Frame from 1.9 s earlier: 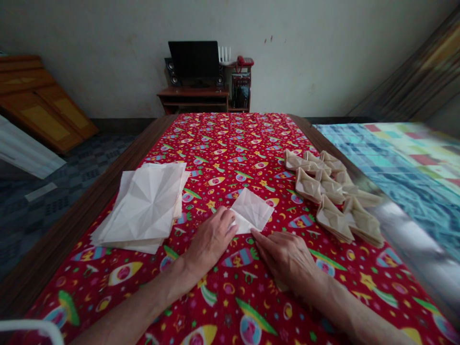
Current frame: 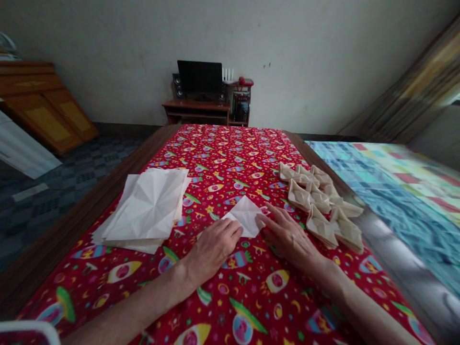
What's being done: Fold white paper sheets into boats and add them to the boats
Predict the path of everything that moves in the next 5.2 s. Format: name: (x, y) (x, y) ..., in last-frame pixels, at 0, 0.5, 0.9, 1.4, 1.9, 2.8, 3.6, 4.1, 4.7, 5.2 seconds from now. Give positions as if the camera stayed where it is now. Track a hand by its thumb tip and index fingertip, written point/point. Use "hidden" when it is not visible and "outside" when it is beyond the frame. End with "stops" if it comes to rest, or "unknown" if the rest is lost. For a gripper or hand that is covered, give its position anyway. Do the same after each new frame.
folded white paper sheet: (245, 218) (244, 224) (242, 232) (241, 228) stops
left hand: (234, 239)/(241, 238) (230, 225)/(232, 225) (221, 243)/(238, 236) (219, 242)/(236, 236) (225, 249)/(238, 239) (222, 251)/(238, 241) (224, 251)/(238, 244) (208, 237)/(229, 233) (221, 240)/(229, 241) (227, 237)/(224, 240)
right hand: (266, 230)/(257, 218) (255, 250)/(251, 245) (246, 261)/(243, 263) (250, 240)/(259, 254) (250, 237)/(258, 247) (250, 237)/(257, 247) (246, 255)/(231, 241) stops

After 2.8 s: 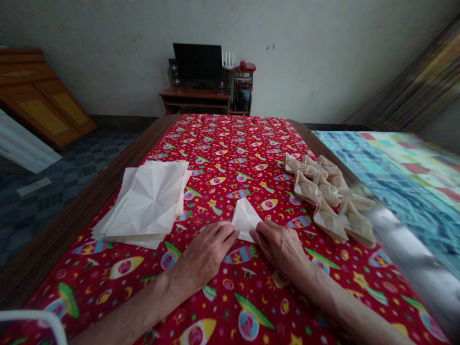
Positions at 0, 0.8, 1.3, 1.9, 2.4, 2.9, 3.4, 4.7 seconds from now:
left hand: (227, 245)/(242, 235) (228, 246)/(242, 238) (211, 232)/(233, 227) (225, 235)/(233, 235) (231, 231)/(228, 234) (228, 234)/(240, 218) (234, 251)/(245, 232) (243, 224)/(246, 209)
right hand: (255, 231)/(262, 240) (251, 250)/(236, 235) (248, 254)/(236, 234) (248, 252)/(235, 235) (249, 253)/(235, 235) (249, 252)/(234, 234) (262, 258)/(248, 238) (270, 233)/(272, 238)

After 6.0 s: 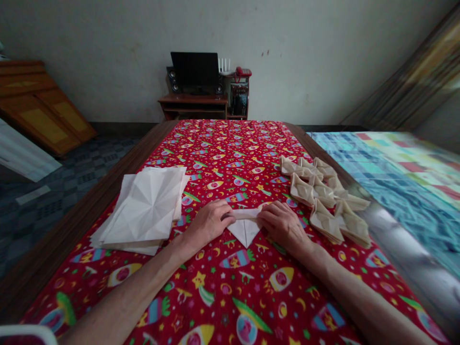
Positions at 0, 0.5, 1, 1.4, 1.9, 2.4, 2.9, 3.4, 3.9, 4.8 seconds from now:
left hand: (234, 218)/(231, 220) (224, 227)/(230, 222) (244, 246)/(254, 226) (237, 248)/(249, 229) (230, 219)/(226, 220) (230, 221)/(226, 215) (231, 210)/(228, 214) (224, 230)/(228, 234) (221, 226)/(221, 231) (222, 222)/(233, 208)
right hand: (260, 218)/(260, 222) (266, 228)/(259, 226) (266, 237)/(251, 229) (266, 237)/(253, 230) (261, 220)/(263, 216) (260, 221)/(261, 209) (264, 213)/(262, 212) (258, 233)/(260, 234) (266, 233)/(263, 237) (262, 223)/(270, 231)

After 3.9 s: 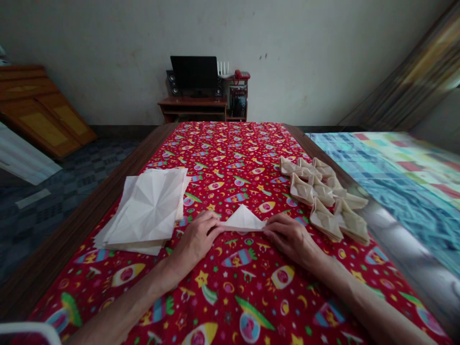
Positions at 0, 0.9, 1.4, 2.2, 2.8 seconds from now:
left hand: (222, 226)/(222, 231) (223, 221)/(234, 208) (232, 241)/(251, 228) (235, 248)/(243, 229) (218, 229)/(226, 223)
right hand: (267, 232)/(264, 236) (263, 222)/(271, 231) (264, 223)/(270, 229) (265, 253)/(252, 231) (251, 233)/(249, 230)

